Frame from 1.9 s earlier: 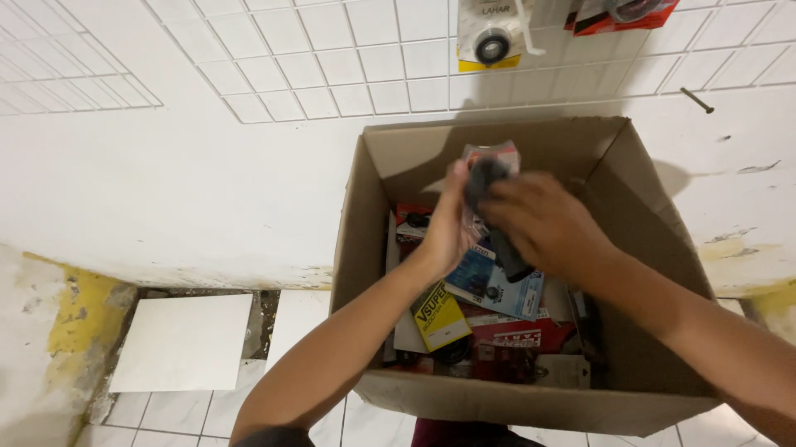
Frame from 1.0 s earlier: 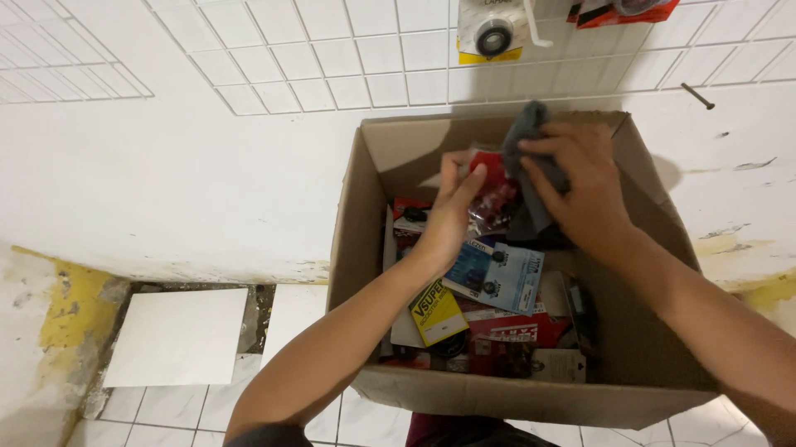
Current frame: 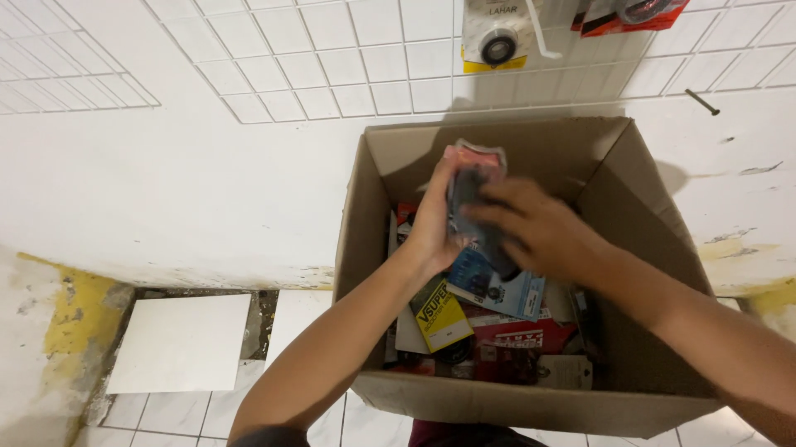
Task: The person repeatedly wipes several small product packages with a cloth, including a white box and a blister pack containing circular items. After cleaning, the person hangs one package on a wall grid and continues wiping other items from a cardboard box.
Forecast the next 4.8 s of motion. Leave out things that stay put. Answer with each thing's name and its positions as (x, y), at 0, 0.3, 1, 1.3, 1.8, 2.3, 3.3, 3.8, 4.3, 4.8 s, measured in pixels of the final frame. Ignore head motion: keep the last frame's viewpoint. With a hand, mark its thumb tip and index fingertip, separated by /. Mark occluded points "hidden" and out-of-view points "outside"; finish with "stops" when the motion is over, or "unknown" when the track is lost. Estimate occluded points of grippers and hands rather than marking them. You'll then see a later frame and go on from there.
red and clear blister pack: (476, 189) (486, 194) (478, 222) (483, 212) (486, 214) (477, 214) (473, 180) (475, 188) (489, 218) (486, 217)
gray and yellow cloth: (479, 221) (472, 242) (491, 209) (514, 193) (516, 193) (490, 204) (492, 226) (509, 195) (508, 176) (509, 184)
left hand: (445, 147)/(493, 166) (452, 128)/(497, 164) (462, 154)/(508, 169) (460, 158)/(502, 170) (467, 162)/(508, 176) (460, 151)/(508, 176) (422, 130)/(486, 142) (435, 136)/(492, 151) (465, 151)/(514, 169) (467, 156)/(510, 173)
right hand: (506, 226)/(474, 207) (490, 246)/(461, 239) (505, 223)/(480, 192) (511, 203)/(502, 175) (510, 197)/(495, 169) (496, 222)/(475, 193) (500, 226)/(472, 217) (512, 196)/(491, 183) (508, 190)/(488, 182) (509, 202)/(488, 190)

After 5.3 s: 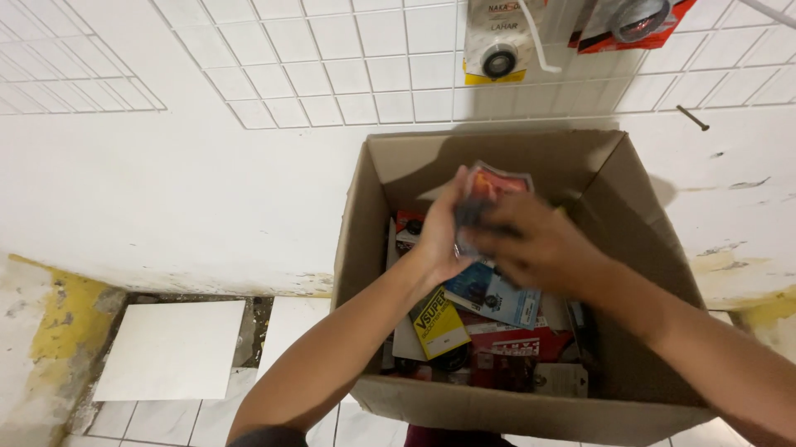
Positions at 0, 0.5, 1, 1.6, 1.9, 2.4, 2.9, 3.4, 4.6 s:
red and clear blister pack: (490, 202) (480, 204) (474, 203) (480, 212) (482, 206) (465, 202) (489, 180) (481, 200) (486, 203)
gray and yellow cloth: (483, 226) (485, 245) (503, 215) (515, 202) (493, 215) (502, 226) (544, 212) (511, 193) (516, 192)
left hand: (461, 160)/(502, 185) (445, 154)/(486, 174) (444, 158)/(486, 175) (460, 161)/(504, 178) (460, 154)/(491, 176) (471, 163)/(461, 166) (475, 169)/(477, 157) (489, 201)/(484, 162) (461, 155)/(506, 160)
right hand: (494, 238)/(472, 229) (496, 251)/(475, 245) (514, 222)/(495, 216) (515, 217)/(501, 193) (503, 222)/(486, 200) (492, 221)/(507, 165) (521, 192)/(530, 158) (523, 184)/(494, 166) (515, 192)/(504, 171)

